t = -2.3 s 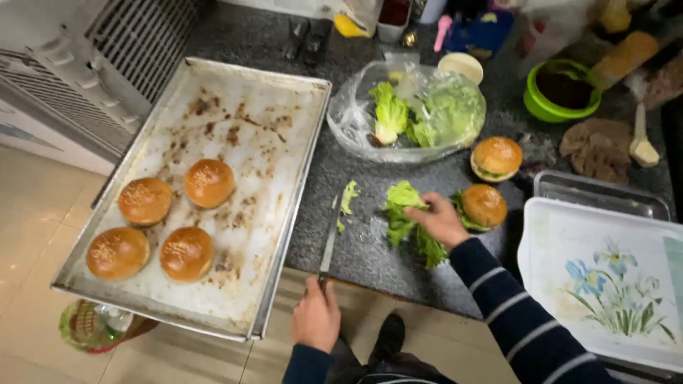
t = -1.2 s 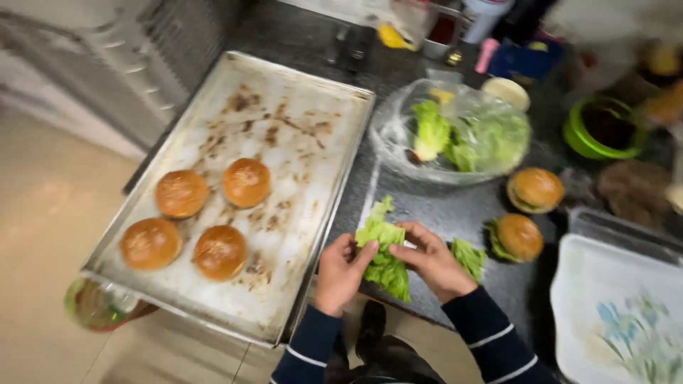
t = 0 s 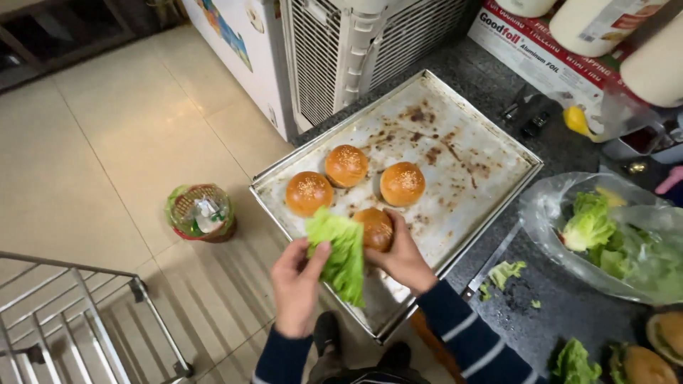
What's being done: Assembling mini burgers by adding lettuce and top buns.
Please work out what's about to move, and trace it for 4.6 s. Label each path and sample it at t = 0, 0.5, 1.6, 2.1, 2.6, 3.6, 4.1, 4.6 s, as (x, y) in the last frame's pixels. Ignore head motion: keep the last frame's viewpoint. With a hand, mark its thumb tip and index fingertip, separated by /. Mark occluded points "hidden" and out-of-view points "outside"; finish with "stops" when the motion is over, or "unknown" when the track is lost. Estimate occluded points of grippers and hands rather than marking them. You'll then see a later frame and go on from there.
sesame bun: (371, 230) (458, 263) (445, 274) (387, 262) (373, 257) stops
green lettuce leaf: (338, 252) (422, 257) (416, 264) (367, 244) (358, 237) stops
green lettuce leaf: (576, 363) (576, 363) (576, 363) (576, 363) (576, 363) (456, 277) (437, 257) (431, 259)
left hand: (326, 246)/(323, 244) (413, 244)/(403, 252) (405, 251)/(398, 222) (397, 251)/(359, 220) (378, 244)/(341, 214) (513, 288)/(504, 275) (472, 260)/(465, 257) (470, 253)/(464, 257)
right hand: (360, 252)/(383, 209) (447, 288)/(463, 246) (458, 284)/(464, 245) (437, 272)/(445, 240) outside (572, 252)/(526, 239) (479, 271)/(476, 265) (470, 267)/(462, 249)

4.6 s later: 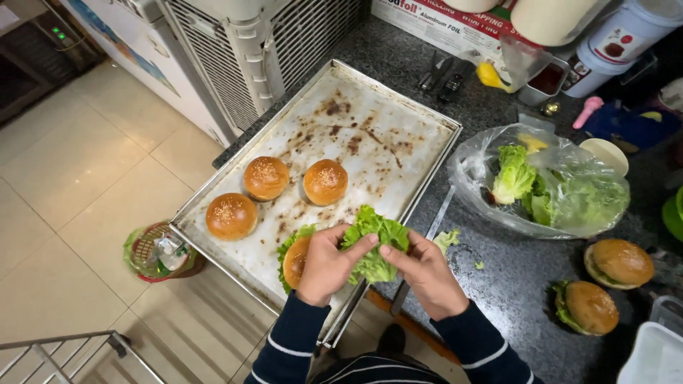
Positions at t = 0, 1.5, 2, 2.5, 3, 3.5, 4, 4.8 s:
sesame bun: (324, 181) (324, 181) (324, 181) (324, 181) (324, 181) (324, 178) (335, 192) (423, 245)
green lettuce leaf: (375, 243) (444, 267) (497, 281) (460, 269) (371, 246) (279, 247) (287, 236) (378, 245)
left hand: (377, 238)/(374, 243) (444, 247)/(440, 247) (434, 238)/(433, 240) (502, 268)/(482, 253) (382, 244)/(377, 237) (264, 243)/(261, 267) (269, 227)/(269, 242) (380, 233)/(367, 253)
right hand: (382, 251)/(377, 234) (466, 261)/(472, 263) (530, 269)/(527, 267) (487, 266)/(495, 253) (383, 247)/(383, 231) (311, 184)/(341, 157) (325, 207)/(340, 171) (414, 272)/(416, 214)

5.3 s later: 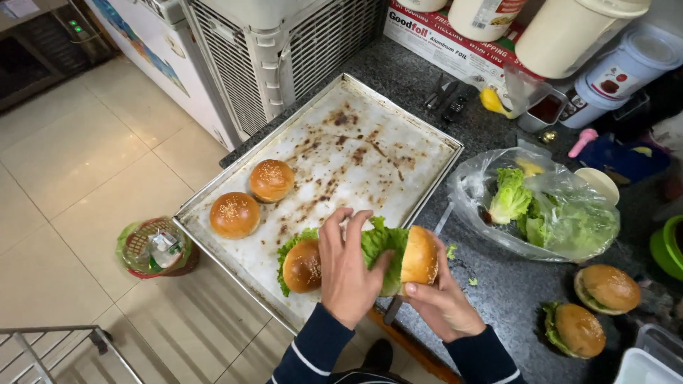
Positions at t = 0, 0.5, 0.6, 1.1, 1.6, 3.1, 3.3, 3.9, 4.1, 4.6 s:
sesame bun: (418, 259) (411, 255) (409, 255) (396, 253) (347, 198) (346, 209) stops
green lettuce leaf: (383, 251) (374, 238) (373, 239) (369, 244) (329, 187) (333, 191) stops
small lettuce head: (510, 196) (510, 196) (510, 196) (510, 196) (510, 196) (514, 196) (504, 200) (489, 213) (489, 221) (487, 224)
left hand: (393, 252)/(368, 214) (378, 271)/(380, 234) (381, 272)/(384, 232) (373, 298)/(345, 220) (274, 289)/(218, 243) (534, 179)/(526, 176) (530, 177)/(505, 181) (501, 212)/(492, 193) (541, 208)/(514, 173) (496, 197)/(485, 201)
right hand: (405, 290)/(419, 230) (394, 283)/(419, 228) (394, 283)/(415, 228) (404, 262)/(416, 218) (343, 191)/(374, 179) (528, 215)/(529, 208) (547, 205)/(568, 197) (512, 217)/(538, 200) (506, 231)/(530, 200) (536, 218)/(548, 204)

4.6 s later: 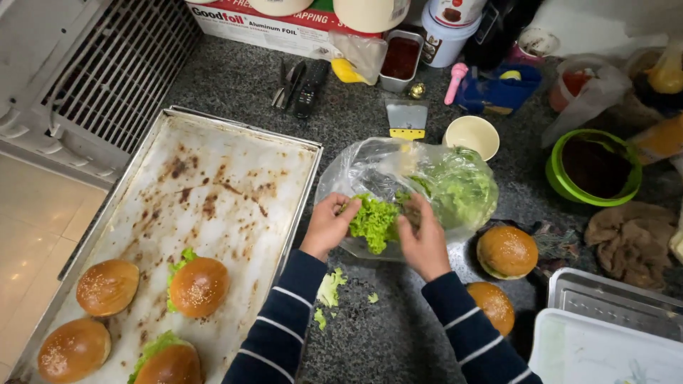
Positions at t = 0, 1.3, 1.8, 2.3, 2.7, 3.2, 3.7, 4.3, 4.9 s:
long knife with dark handle: (300, 296) (300, 296) (300, 296) (300, 296) (300, 296) (300, 296) (295, 342) outside outside
small lettuce head: (376, 220) (394, 216) (395, 219) (402, 222) stops
green lettuce leaf: hidden (349, 229) (343, 255) (373, 305) (367, 338) (383, 361) (356, 352) stops
left hand: (359, 202)/(353, 208) (321, 234)/(325, 240) (315, 252)/(316, 259) (373, 312)/(356, 290) (363, 345)/(356, 315) outside/(315, 355) outside/(286, 359) outside outside
right hand: (399, 218)/(411, 193) (408, 227)/(405, 193) (404, 242)/(410, 228) (380, 302)/(377, 292) (379, 324)/(372, 307) (387, 364)/(399, 334) (366, 364)/(367, 358) (357, 362)/(363, 342) (356, 362)/(360, 345)

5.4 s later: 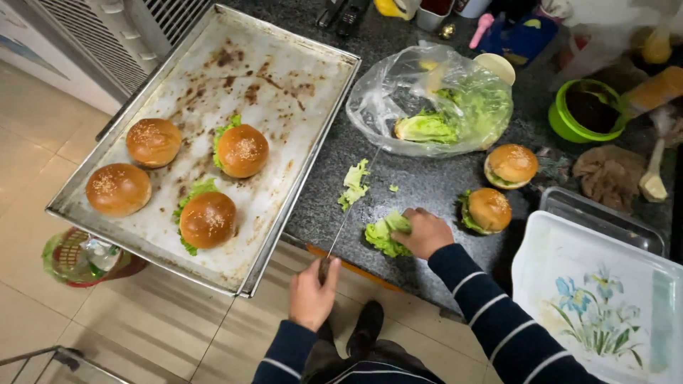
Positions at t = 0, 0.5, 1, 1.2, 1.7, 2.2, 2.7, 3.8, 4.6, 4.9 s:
long knife with dark handle: (343, 224) (385, 190) (377, 187) (377, 186) (360, 256) (374, 277) (370, 281) (384, 267) (347, 316) (322, 210)
green lettuce leaf: (387, 234) (404, 226) (389, 226) (388, 225) (387, 226) (388, 224) (390, 224) (390, 221) (385, 216) (385, 216)
left hand: (336, 262)/(331, 274) (418, 246)/(386, 231) (381, 225)/(361, 218) (379, 224)/(359, 215) (366, 273)/(361, 277) (364, 340)/(354, 334) (361, 338)/(352, 335) (378, 316)/(368, 319) (347, 347)/(337, 331) (329, 259)/(318, 258)
right hand: (392, 234)/(405, 218) (408, 235)/(425, 220) (403, 239)/(402, 214) (406, 238)/(401, 231) (397, 244)/(394, 219) (400, 235)/(395, 216) (410, 243)/(406, 242) (400, 251)/(398, 243) (411, 254)/(413, 238) (440, 222)/(443, 211)

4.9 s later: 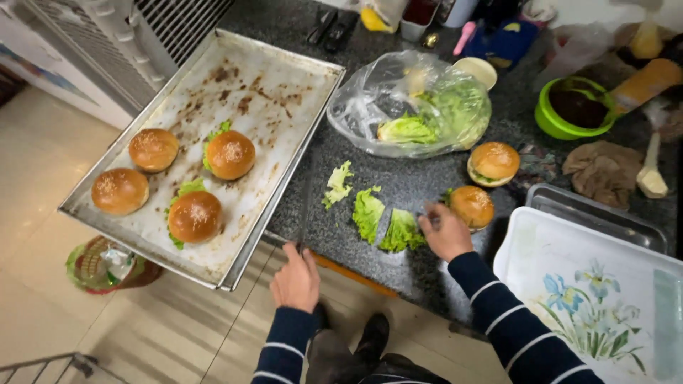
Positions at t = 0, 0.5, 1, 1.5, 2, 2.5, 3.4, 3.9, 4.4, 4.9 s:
long knife with dark handle: (305, 208) (316, 190) stops
sesame bun: (120, 191) (120, 191) (120, 191) (120, 191) (120, 191) (120, 191) (110, 187) (126, 184) (121, 182) (104, 197)
green lettuce leaf: (367, 213) (368, 209) (350, 219) (175, 202) (111, 198) (108, 205) (36, 235) (49, 200) (47, 199) (65, 196)
left hand: (307, 253)/(298, 253) (371, 216)/(343, 213) (349, 225)/(336, 225) (158, 200)/(147, 216) (75, 189)/(95, 180) (88, 198)/(90, 199) (15, 229)/(27, 241) (23, 195)/(30, 196) (27, 188)/(22, 218) (63, 197)/(17, 176)
right hand: (421, 218)/(425, 209) (413, 218)/(426, 210) (358, 216)/(357, 214) (172, 190)/(172, 185) (109, 182)/(116, 176) (97, 194)/(102, 196) (77, 205)/(110, 158) (105, 208)/(97, 164) (71, 204)/(109, 158) (64, 199)/(101, 169)

